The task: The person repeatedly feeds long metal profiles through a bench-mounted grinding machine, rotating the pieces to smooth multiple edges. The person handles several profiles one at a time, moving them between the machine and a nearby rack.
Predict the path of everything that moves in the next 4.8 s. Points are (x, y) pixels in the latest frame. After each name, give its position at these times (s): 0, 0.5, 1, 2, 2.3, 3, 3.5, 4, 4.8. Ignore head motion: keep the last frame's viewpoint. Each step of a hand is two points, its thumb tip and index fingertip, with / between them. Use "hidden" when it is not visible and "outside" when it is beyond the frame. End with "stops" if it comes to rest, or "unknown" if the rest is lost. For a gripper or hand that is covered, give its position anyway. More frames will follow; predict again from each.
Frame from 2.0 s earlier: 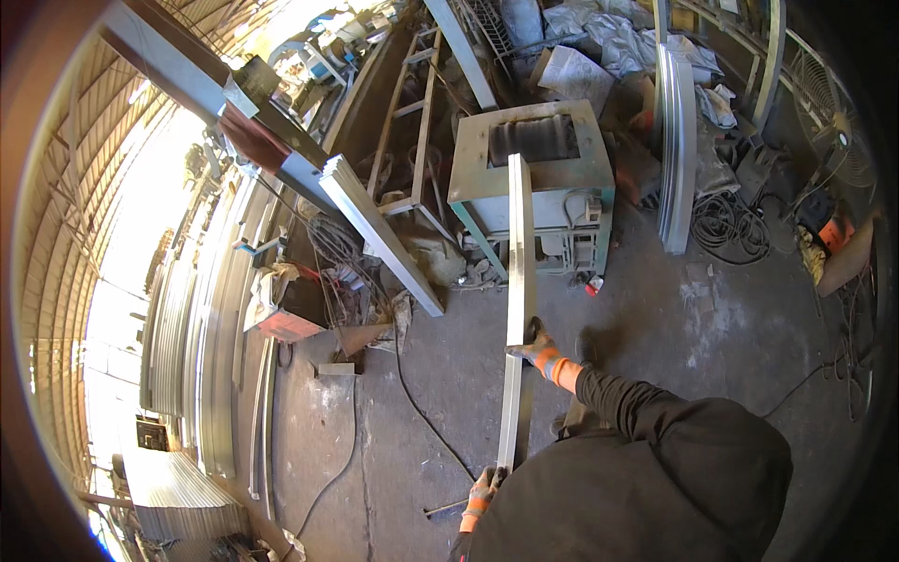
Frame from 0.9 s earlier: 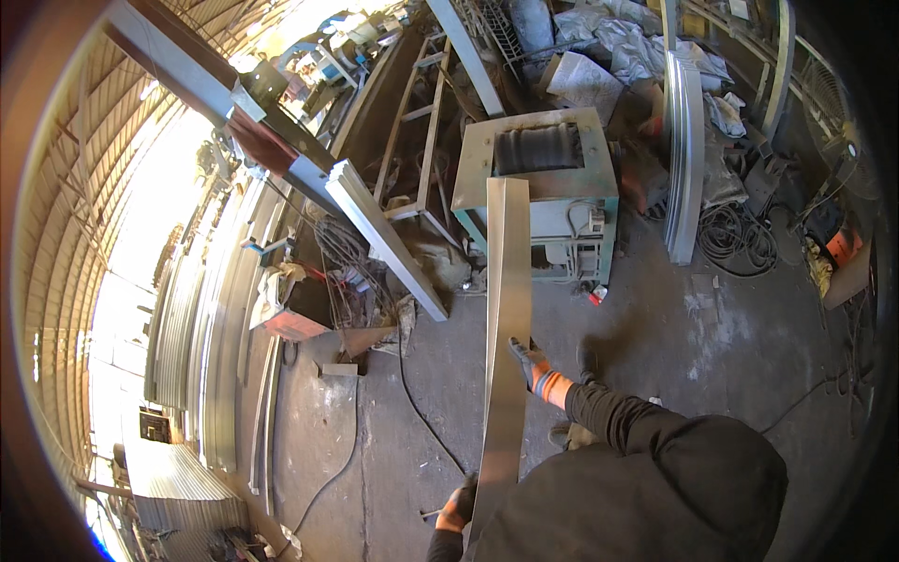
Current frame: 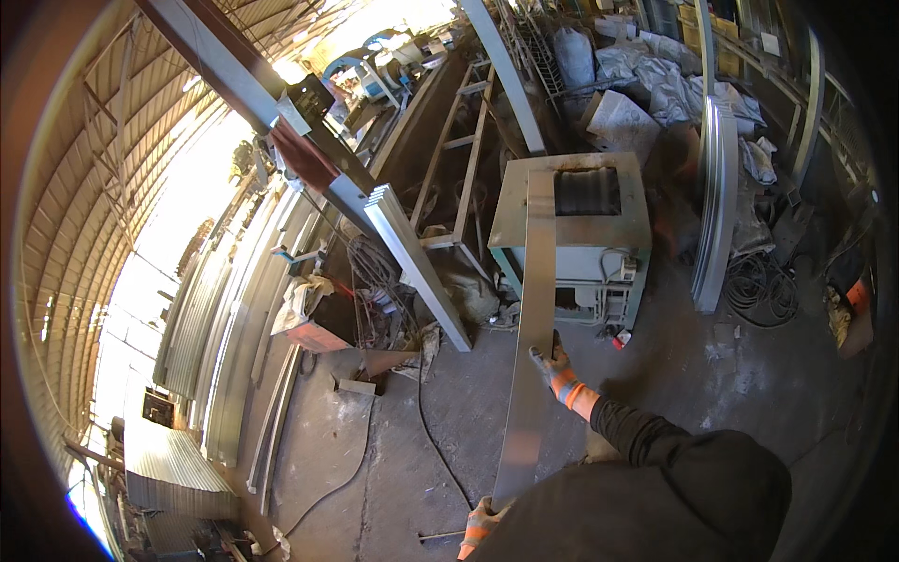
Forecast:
pair of long metal profiles: (534, 344) (569, 235) (582, 194) (548, 331) (544, 313) (572, 197) (575, 198) (559, 284) (465, 208)
left hand: (513, 502)/(500, 504) (562, 335)/(553, 348) (574, 254)/(573, 267) (508, 462)/(503, 471) (502, 460)/(484, 457) (562, 272)/(552, 291) (565, 290)/(567, 278) (533, 401)/(525, 413) (464, 423)/(442, 415)
right hand: (533, 350)/(545, 329) (547, 214)/(562, 198) (566, 165)/(574, 155) (531, 323)/(543, 299) (528, 320)/(544, 317) (552, 178)/(563, 166) (563, 182)/(568, 168) (545, 276)/(554, 253) (463, 297)/(463, 286)

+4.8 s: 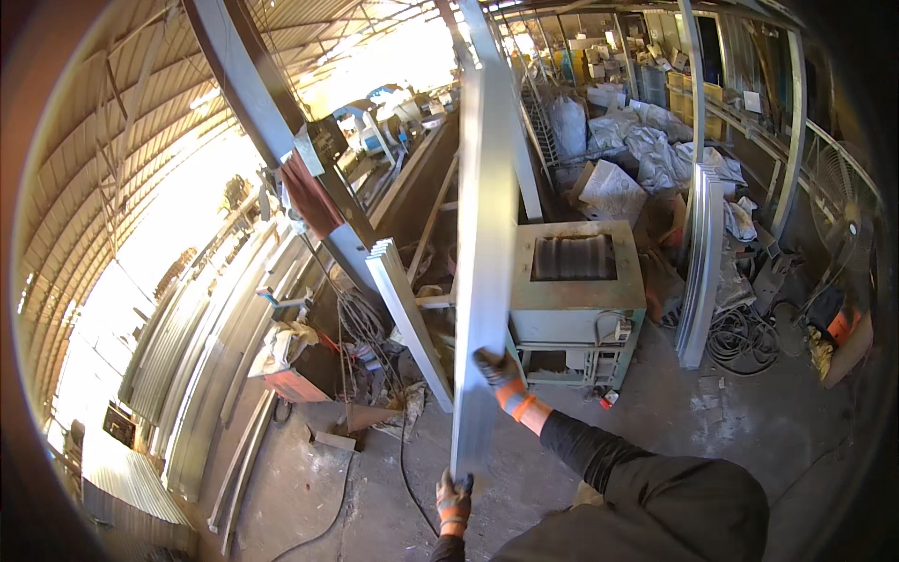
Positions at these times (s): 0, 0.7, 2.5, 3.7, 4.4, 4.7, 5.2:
pair of long metal profiles: (485, 267) (548, 401) (560, 357) (574, 273) (565, 323) (549, 373) (553, 347)
left hand: (473, 477)/(448, 470) (447, 527)/(418, 520) (527, 458)/(522, 476) (570, 332)/(561, 350) (547, 409)/(540, 420) (524, 481)/(510, 492) (530, 476)/(509, 475)
right hand: (480, 352)/(478, 343) (559, 406)/(540, 391) (550, 313)/(560, 295) (555, 236)/(565, 226) (554, 287)/(557, 270) (538, 342)/(542, 321) (544, 330)/(560, 305)

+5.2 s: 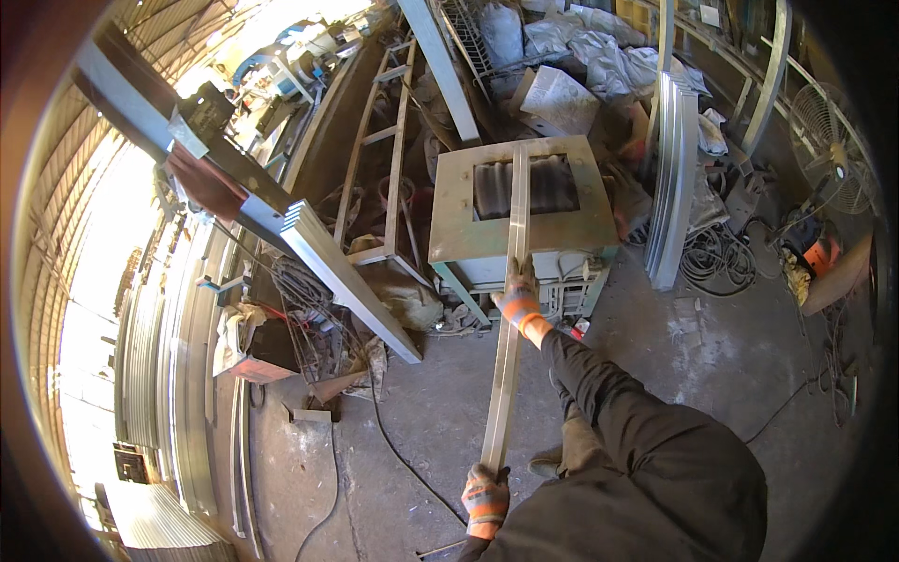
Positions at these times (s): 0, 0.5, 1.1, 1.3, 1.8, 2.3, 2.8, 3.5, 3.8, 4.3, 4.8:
pair of long metal profiles: (511, 316) (521, 193) (516, 258) (516, 298) (511, 320) (521, 217) (523, 225) (506, 382) (510, 404) (503, 414) (503, 417)
left hand: (507, 469)/(485, 472) (527, 296)/(507, 295) (528, 391)/(504, 390) (523, 447)/(501, 448) (500, 490)/(468, 476) (514, 306)/(533, 307) (520, 328)/(534, 327) (484, 516)/(500, 511) (491, 546)/(502, 537) (461, 540)/(463, 527) (482, 540)/(493, 531)
right hand: (498, 291)/(514, 257) (514, 161)/(521, 139) (504, 222)/(511, 194) (503, 270)/(514, 239) (491, 321)/(502, 283) (506, 173)/(502, 157) (507, 184)/(506, 172) (493, 359)/(502, 323) (501, 404)/(514, 385) (529, 402)/(520, 403) (516, 396)/(500, 399)

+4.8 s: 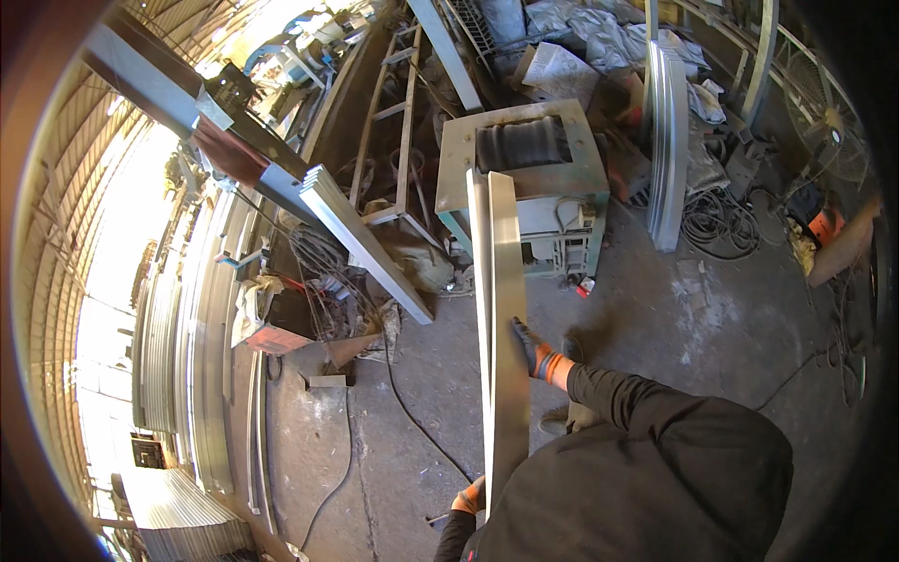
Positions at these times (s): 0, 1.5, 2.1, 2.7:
pair of long metal profiles: (503, 344) (519, 173) (523, 165) (521, 248)
left hand: (483, 476)/(495, 468) (515, 239)/(512, 265) (521, 230)/(520, 253) (512, 363)/(507, 377)
right hand: (514, 322)/(500, 327) (498, 144)/(510, 130) (506, 138)/(511, 125) (503, 222)/(510, 202)

